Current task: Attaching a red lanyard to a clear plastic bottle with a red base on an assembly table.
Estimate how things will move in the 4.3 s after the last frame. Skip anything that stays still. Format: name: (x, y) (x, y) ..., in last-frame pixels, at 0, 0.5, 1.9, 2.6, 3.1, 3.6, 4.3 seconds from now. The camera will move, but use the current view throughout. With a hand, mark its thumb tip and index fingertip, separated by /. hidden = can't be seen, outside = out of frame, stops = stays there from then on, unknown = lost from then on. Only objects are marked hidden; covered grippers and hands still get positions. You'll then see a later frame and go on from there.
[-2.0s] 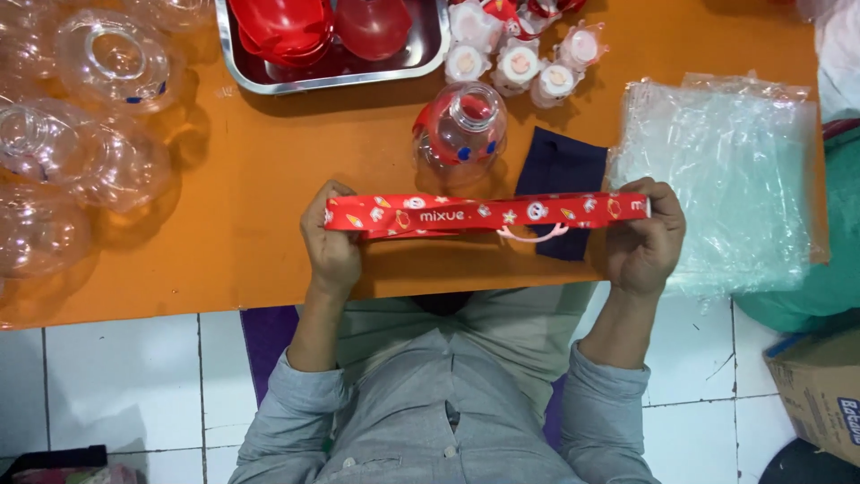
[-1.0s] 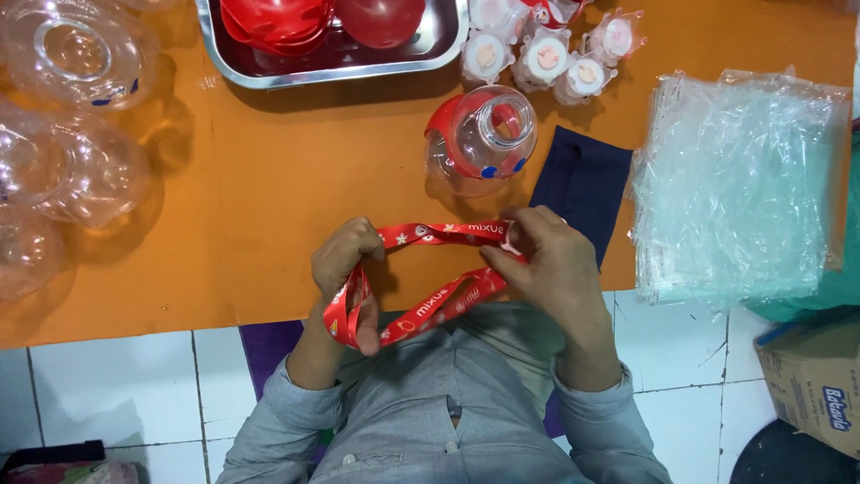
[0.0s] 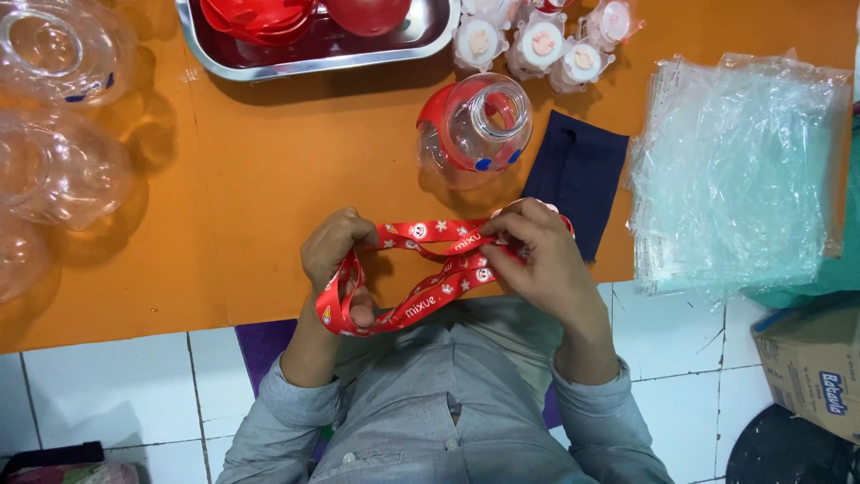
red lanyard with pink ring: (437, 276) (427, 278) (438, 272) (457, 274) (461, 276) (474, 271) (451, 272)
dark blue cloth: (575, 180) (578, 180) (578, 180) (548, 186) (543, 189) (554, 181) (554, 181)
left hand: (379, 309)/(388, 250) (366, 319)/(384, 248) (423, 257)/(402, 235) (411, 266)/(426, 235) (425, 257)/(430, 238) (439, 277)/(425, 278) (424, 245)/(426, 219)
right hand: (483, 249)/(485, 235) (496, 218)/(492, 222) (495, 244)/(492, 237) (520, 226)/(504, 261) (514, 254)/(510, 240) (519, 245)/(526, 206) (483, 262)/(490, 232)

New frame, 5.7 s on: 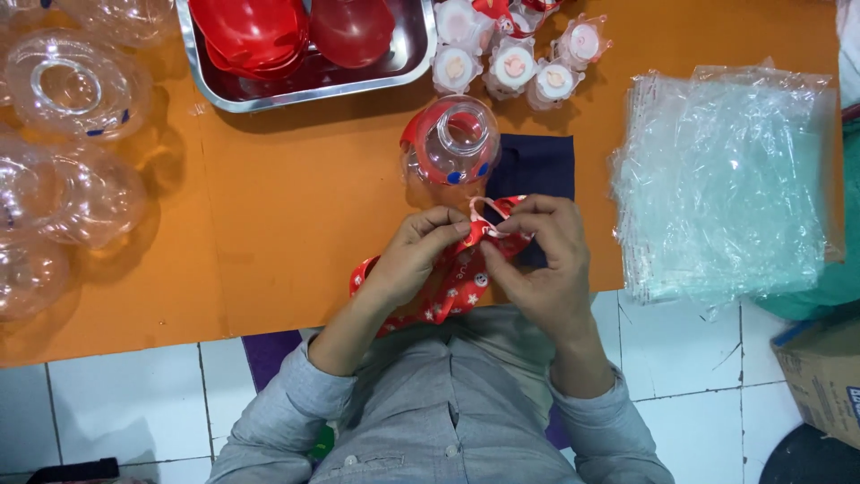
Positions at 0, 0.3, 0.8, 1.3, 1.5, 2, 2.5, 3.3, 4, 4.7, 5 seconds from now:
red lanyard with pink ring: (457, 269) (459, 269) (474, 270) (510, 257) (520, 254) (527, 261) (540, 267) (560, 275) (548, 282) (544, 298) (552, 300)
left hand: (469, 223)/(476, 229) (477, 232)/(480, 243) (497, 232)/(490, 218) (514, 242)/(505, 237) (526, 250)/(520, 246) (541, 263)/(537, 258) (537, 259)/(534, 253) (527, 285)/(544, 273) (556, 263)/(574, 239) (547, 289)/(542, 286) (547, 303)/(559, 295)
right hand: (480, 244)/(500, 230) (467, 261)/(482, 237) (496, 257)/(504, 255) (523, 256)/(533, 248) (530, 255)/(537, 246) (549, 262)/(550, 248) (554, 266)/(556, 267) (631, 233)/(627, 219) (601, 249)/(601, 241) (580, 273)/(584, 263) (568, 280)/(573, 267)

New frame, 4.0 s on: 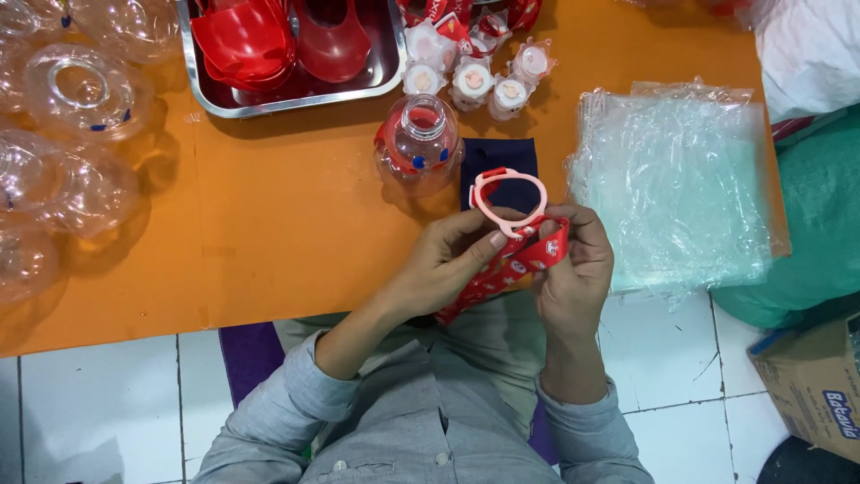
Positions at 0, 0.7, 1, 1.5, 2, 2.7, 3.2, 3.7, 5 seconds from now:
red lanyard with pink ring: (508, 255) (506, 272) (511, 271) (497, 274) (485, 266) (495, 256) (503, 241) (503, 245) (616, 178)
left hand: (510, 231)/(527, 212) (507, 260)/(503, 259) (506, 270)/(515, 261) (498, 281)/(505, 257) (497, 257)/(502, 247) (512, 253)/(521, 244) (512, 241)/(502, 235) (500, 238)/(498, 263) (424, 243)/(434, 267)
right hand: (554, 226)/(555, 220) (537, 248)/(540, 239) (528, 255)/(532, 244) (521, 263)/(532, 254) (516, 256)/(517, 252) (563, 261)/(540, 236) (523, 232)/(522, 230) (529, 233)/(525, 231) outside/(827, 75)

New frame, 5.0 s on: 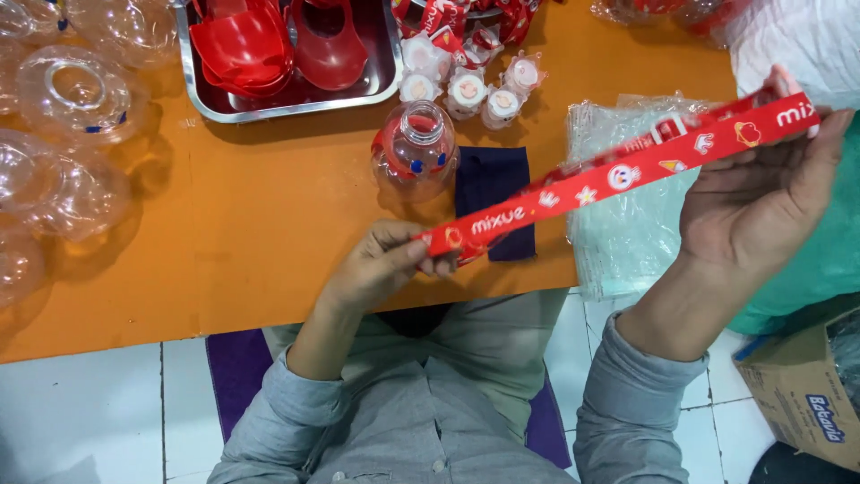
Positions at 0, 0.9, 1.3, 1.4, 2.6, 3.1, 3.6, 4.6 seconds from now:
red lanyard with pink ring: (605, 181) (413, 239) (417, 248) (417, 251) (405, 242) (416, 239) (412, 242) (415, 234)
left hand: (421, 245)/(431, 269) (268, 223)/(261, 163) (306, 234)/(304, 175) (321, 237)/(320, 181) (290, 215)/(288, 177) (392, 283)/(405, 238) (412, 255)/(408, 271) (409, 238)/(406, 264)
right hand: (840, 123)/(792, 88) (584, 219)/(567, 204) (569, 231)/(529, 214) (522, 252)/(494, 236) (472, 278)/(473, 278) (437, 286)/(438, 282) (468, 279)/(465, 256) (484, 251)/(480, 252)

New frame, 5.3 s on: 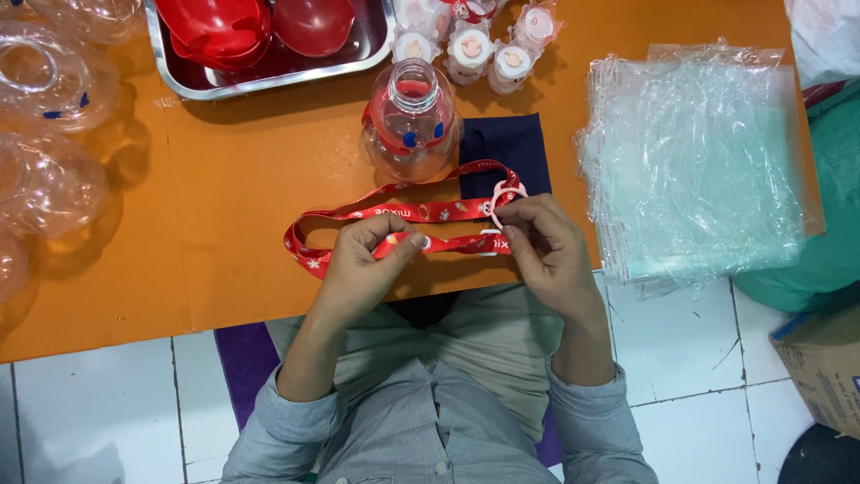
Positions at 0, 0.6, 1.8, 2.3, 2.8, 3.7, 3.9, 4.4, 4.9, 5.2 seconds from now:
red lanyard with pink ring: (417, 225) (408, 226) (406, 228) (403, 225) (404, 230) (404, 228) (404, 229) (403, 233) (413, 231) (403, 237)
dark blue cloth: (505, 167) (505, 167) (505, 167) (505, 167) (505, 167) (505, 167) (505, 167) (505, 167) (505, 167) (488, 165)
left hand: (422, 235)/(421, 242) (434, 275)/(441, 269) (425, 288)/(421, 284) (397, 274)/(399, 267) (345, 263)/(356, 258) (370, 275)/(353, 272) (373, 284)/(352, 270) (369, 281)/(357, 277) (401, 339)/(386, 319) (375, 310)/(368, 294)
right hand: (507, 223)/(494, 212) (487, 267)/(486, 229) (498, 244)/(492, 238) (474, 260)/(491, 214) (498, 235)/(489, 213) (495, 224)/(491, 210) (496, 223)/(494, 213) (498, 221)/(502, 216) (502, 211)/(498, 204) (486, 222)/(482, 211)

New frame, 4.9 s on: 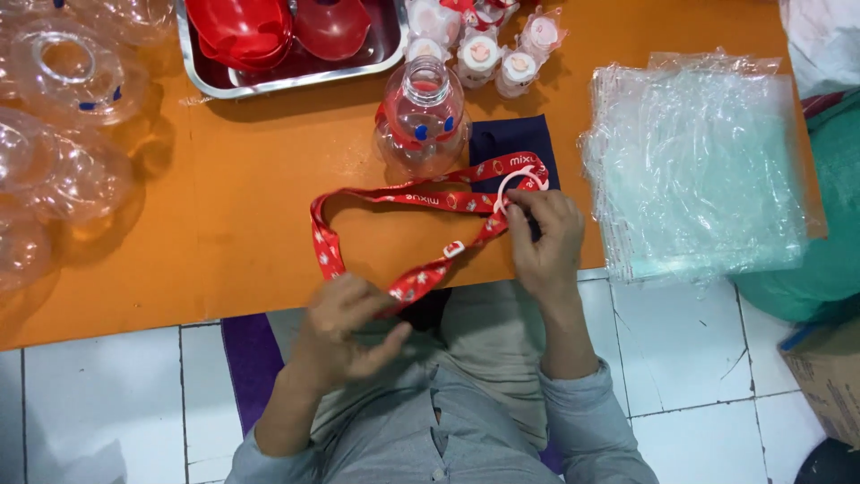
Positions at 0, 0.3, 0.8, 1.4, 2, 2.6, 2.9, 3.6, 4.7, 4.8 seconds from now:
red lanyard with pink ring: (423, 222) (414, 229) (483, 258) (488, 282) (481, 269) (477, 256) (471, 250) (499, 242) (436, 247) (442, 248)
dark blue cloth: (513, 163) (496, 160) (495, 193) stops
left hand: (410, 325)/(396, 306) (388, 291)/(381, 275) (486, 268)/(503, 241) (494, 255)/(495, 238) (446, 164)/(459, 192) (428, 138)/(439, 169) (394, 121)/(414, 149) (359, 199)/(397, 150) (402, 257)/(415, 206) (406, 253)/(410, 223)
right hand: (509, 205)/(505, 199) (494, 214)/(490, 204) (584, 229)/(567, 208) (570, 210)/(553, 194) (545, 180)/(515, 174) (556, 186)/(522, 166) (555, 207)/(509, 195) (597, 234)/(590, 197) (482, 218)/(460, 223) (504, 195)/(481, 197)

